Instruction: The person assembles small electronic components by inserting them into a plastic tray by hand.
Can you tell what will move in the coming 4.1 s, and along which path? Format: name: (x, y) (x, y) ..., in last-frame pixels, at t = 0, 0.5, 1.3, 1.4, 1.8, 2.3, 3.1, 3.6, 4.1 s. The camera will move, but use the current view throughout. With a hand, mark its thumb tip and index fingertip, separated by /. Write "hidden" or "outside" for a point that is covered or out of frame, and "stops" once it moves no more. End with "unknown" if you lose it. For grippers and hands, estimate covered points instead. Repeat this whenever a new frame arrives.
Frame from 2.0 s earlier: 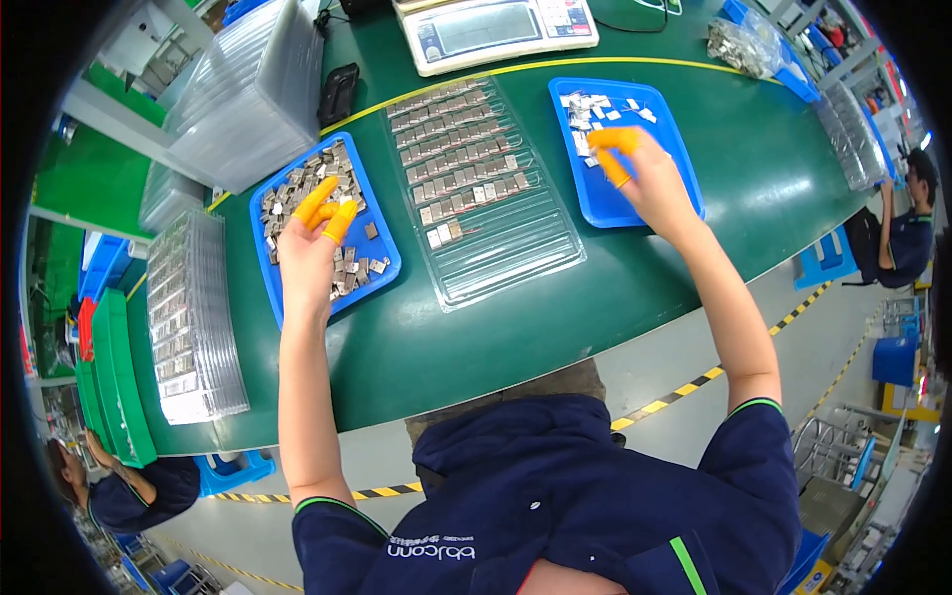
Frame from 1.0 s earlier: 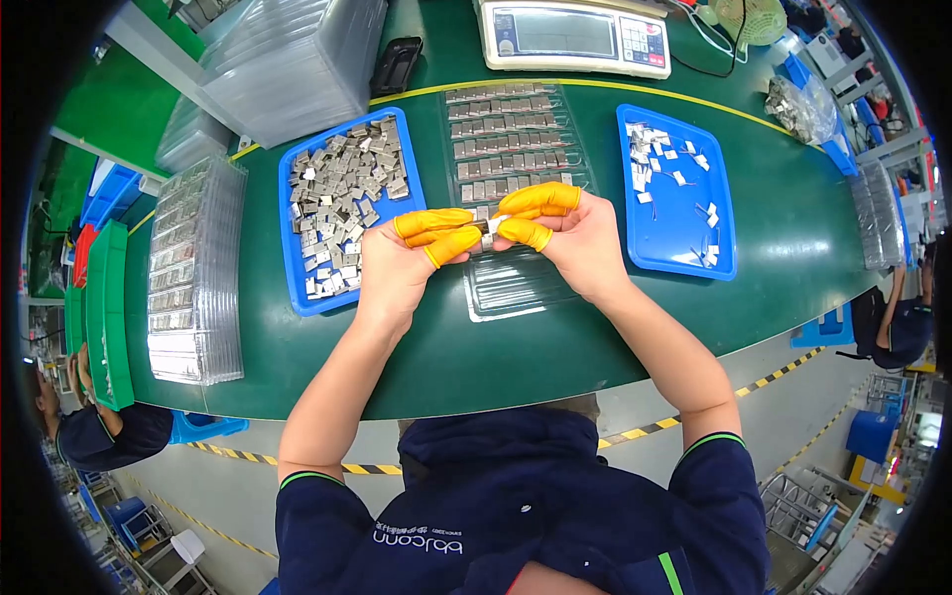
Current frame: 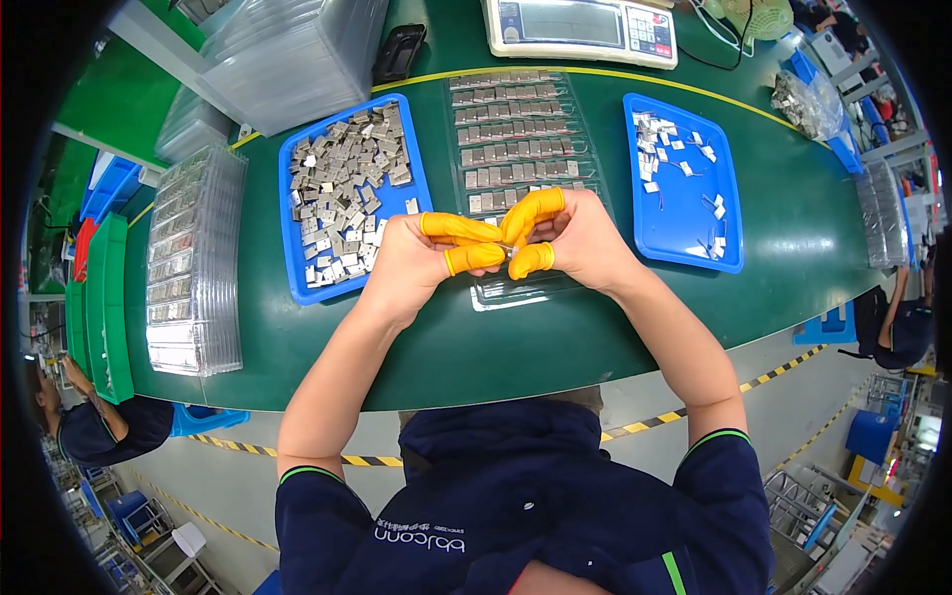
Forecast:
silver metal connector shell: (504, 250) (525, 196) (517, 224) stops
silver metal connector shell: hidden hidden hidden hidden (405, 173) (420, 171) (453, 189) (479, 198) (485, 219)
white plastic insert with wire: hidden hidden hidden hidden hidden (644, 175) (523, 165) (495, 196) (498, 217)
left hand: (491, 250)/(492, 233) (463, 200)/(468, 182) (390, 182)/(379, 161) (382, 186)/(370, 168) (391, 189)/(374, 178) (413, 184)/(412, 168) (449, 204)/(443, 184) (471, 211)/(466, 188) (473, 226)/(471, 206)
right hand: (507, 270)/(503, 237) (540, 203)/(544, 185) (639, 159)/(642, 147) (656, 176)/(660, 163) (652, 193)/(657, 175) (648, 186)/(655, 169) (531, 177)/(537, 157) (512, 205)/(511, 183) (515, 225)/(512, 197)

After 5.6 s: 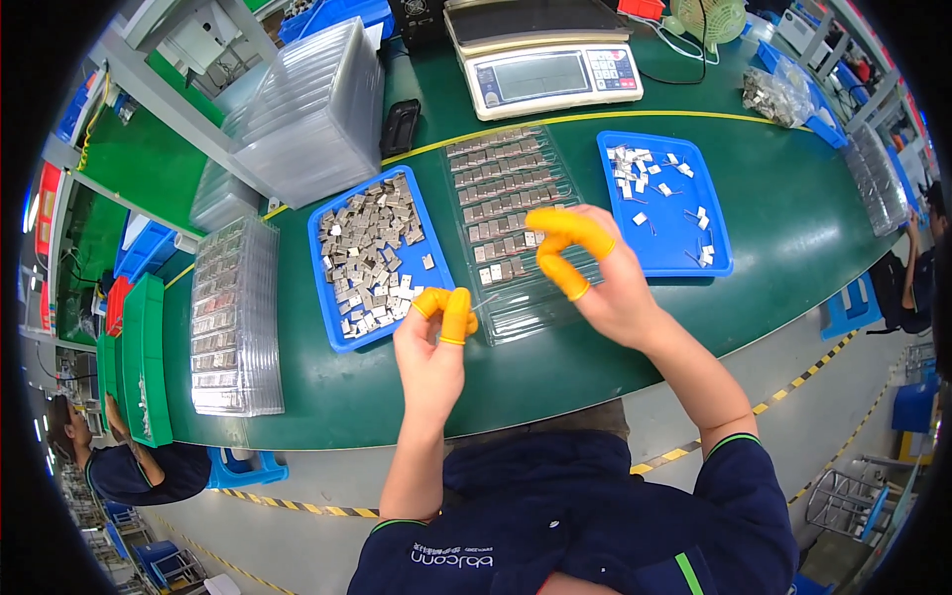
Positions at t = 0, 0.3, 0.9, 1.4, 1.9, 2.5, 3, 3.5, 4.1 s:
silver metal connector shell: (473, 309) (504, 321) (531, 262) stops
silver metal connector shell: hidden hidden hidden hidden hidden (508, 267) (510, 267) (507, 283) (518, 301)
white plastic insert with wire: (640, 219) (640, 219) (640, 219) (646, 213) (637, 218) (515, 260) (517, 258) (515, 281) hidden
left hand: (466, 298)/(467, 308) (493, 311)/(504, 314) (488, 350)/(488, 336) (409, 282)/(395, 262) (428, 267)/(416, 258) (499, 280)/(498, 260) (502, 282)/(502, 262) (498, 291)/(497, 270) (508, 309)/(506, 289)
right hand: (540, 275)/(533, 230) (521, 321)/(520, 304) (551, 266)/(546, 257) (649, 223)/(656, 209) (644, 229)/(644, 213) (530, 264)/(523, 245) (532, 262)/(527, 244) (526, 295)/(522, 273) (525, 307)/(520, 293)

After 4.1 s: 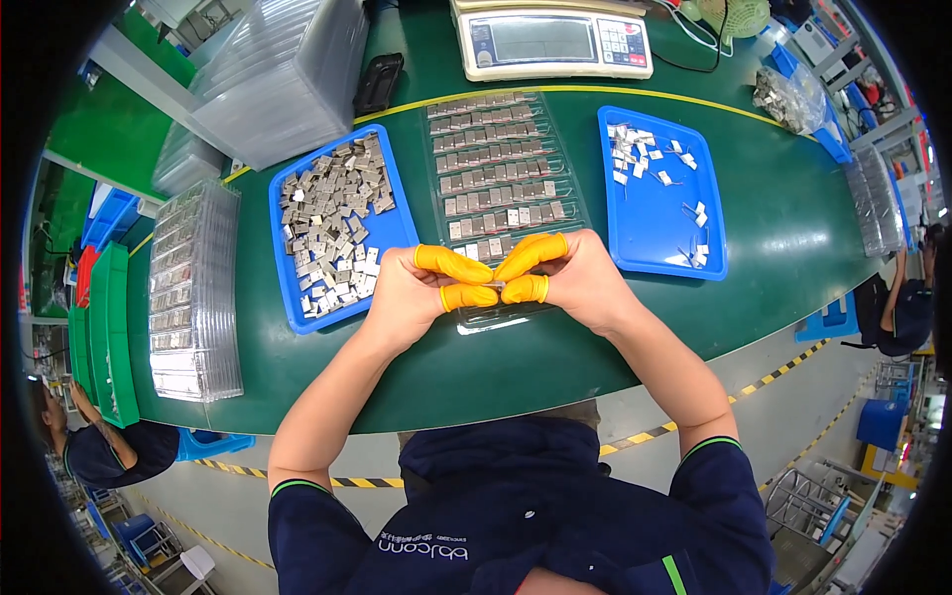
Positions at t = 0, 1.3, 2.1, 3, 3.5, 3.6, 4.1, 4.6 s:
silver metal connector shell: (495, 286) (520, 240) stops
silver metal connector shell: hidden hidden hidden (461, 235) (464, 230) (469, 237) (487, 250) (480, 252)
white plastic insert with wire: hidden hidden (619, 165) (510, 191) (508, 207) (509, 208) (511, 209) (494, 238)
left hand: (484, 295)/(483, 273) (397, 217)/(402, 188) (370, 219)/(367, 205) (448, 251)/(448, 223) (454, 240)/(458, 215) (459, 244)/(464, 223) (475, 259)/(479, 243) (476, 268)/(473, 244)
right hand: (503, 295)/(498, 279) (628, 184)/(636, 168) (625, 173)/(629, 163) (516, 202)/(514, 181) (520, 213)/(517, 187) (520, 216)/(517, 186) (523, 217)/(518, 194) (513, 236)/(505, 221)

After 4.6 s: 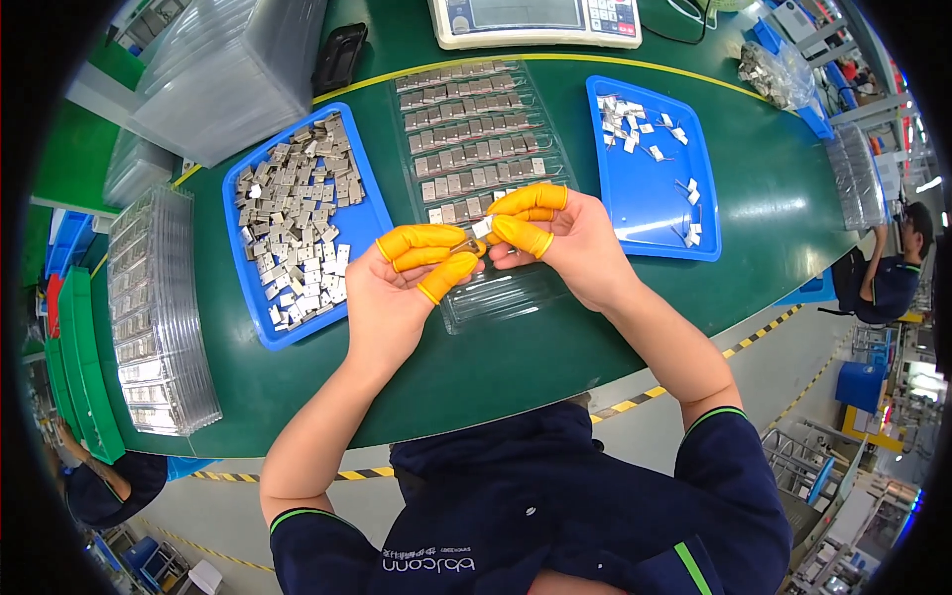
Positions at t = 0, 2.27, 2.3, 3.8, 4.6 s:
silver metal connector shell: (467, 244) (471, 275) (473, 271) (524, 227) (524, 227)
left hand: (464, 264)/(458, 236) (452, 254)/(478, 277) (450, 252)/(481, 278) (315, 235)/(347, 231) (300, 260)/(293, 234)
right hand: (504, 225)/(493, 208) (528, 291)/(507, 277) (529, 290)/(511, 278) (669, 202)/(676, 181) (643, 216)/(660, 174)

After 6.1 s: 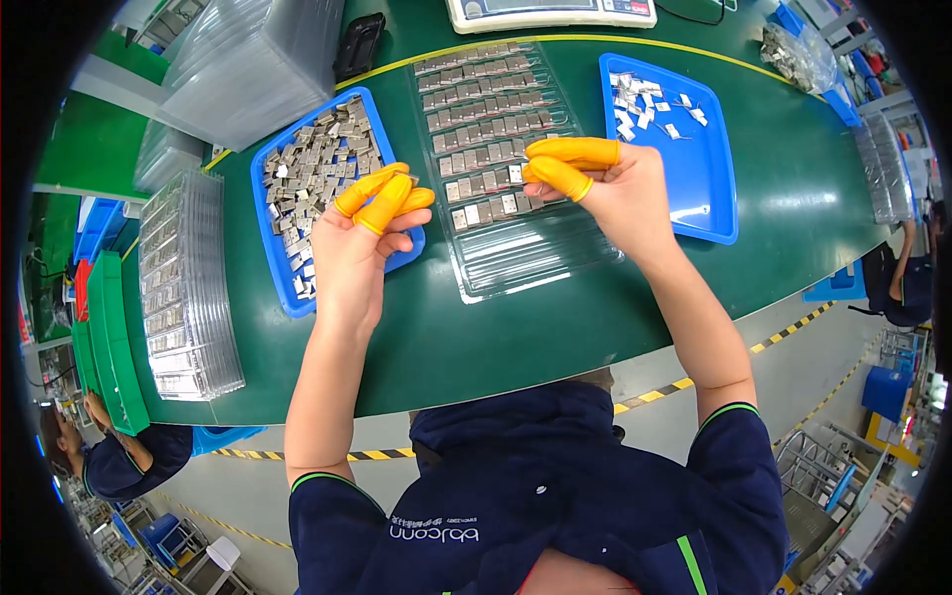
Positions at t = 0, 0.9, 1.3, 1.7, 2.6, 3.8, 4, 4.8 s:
silver metal connector shell: (412, 178) (499, 242) (505, 263) (546, 196) stops
silver metal connector shell: hidden hidden hidden hidden hidden (481, 229) (490, 243) (560, 191)
white plastic insert with wire: (527, 159) (508, 240) hidden hidden hidden hidden hidden hidden
white plastic insert with wire: hidden (624, 160) (624, 160) (626, 158) (629, 155) (493, 226) (501, 247) hidden
left hand: (392, 191)/(402, 172) (483, 253)/(486, 230) (493, 278)/(499, 248) (422, 207)/(421, 179) (372, 226)/(361, 197) (465, 239)/(465, 219) (474, 254)/(473, 230) (362, 176)/(361, 160)
right hand: (542, 166)/(533, 148) (514, 250)/(509, 234) (512, 285)/(502, 251) (576, 194)/(575, 179) (636, 157)/(643, 142) (514, 227)/(507, 209) (514, 253)/(505, 228) (577, 197)/(577, 182)

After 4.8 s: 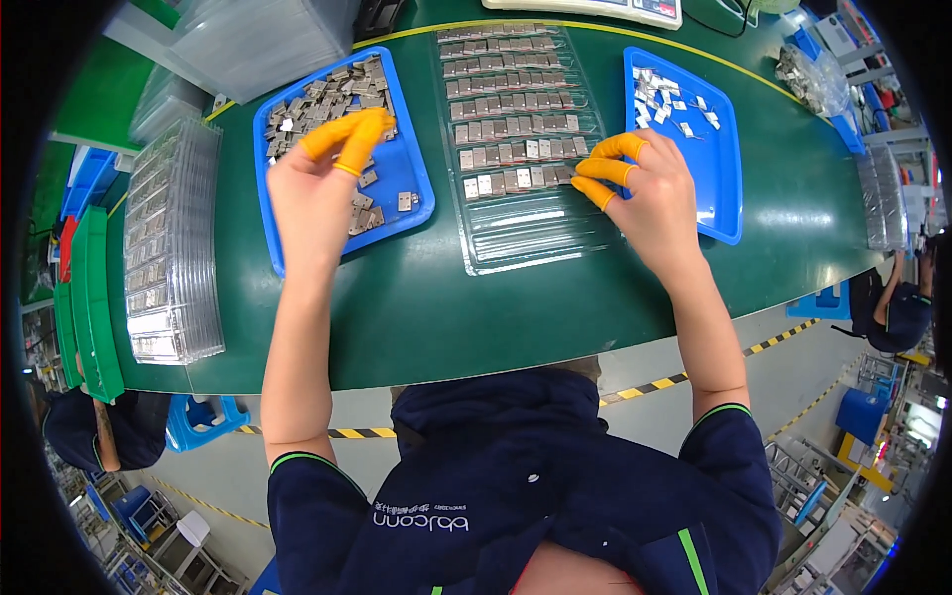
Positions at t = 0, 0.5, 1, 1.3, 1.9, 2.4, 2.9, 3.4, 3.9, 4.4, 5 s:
silver metal connector shell: hidden hidden hidden (368, 172) (423, 174) (486, 179) (507, 215) (504, 208) (524, 220) (489, 194) (507, 213)
white plastic insert with wire: hidden hidden (645, 151) (641, 159) (695, 105) (506, 165) (519, 212) (513, 201) hidden hidden hidden
left hand: (377, 133)/(376, 118) (312, 134)/(315, 115) (353, 187)/(338, 162) (356, 184)/(342, 165) (357, 169)/(343, 155) (468, 197)/(470, 165) (485, 228)/(494, 199) (486, 221)/(492, 194) (508, 239)/(511, 226) (482, 207)/(502, 209) (498, 231)/(501, 215)
right hand: (593, 182)/(594, 166) (623, 161)/(622, 138) (642, 159)/(654, 144) (642, 169)/(649, 149) (701, 117)/(695, 102) (526, 175)/(522, 148) (530, 227)/(519, 196) (520, 217)/(515, 195) (560, 230)/(551, 196) (517, 215)/(524, 158) (552, 215)/(520, 219)

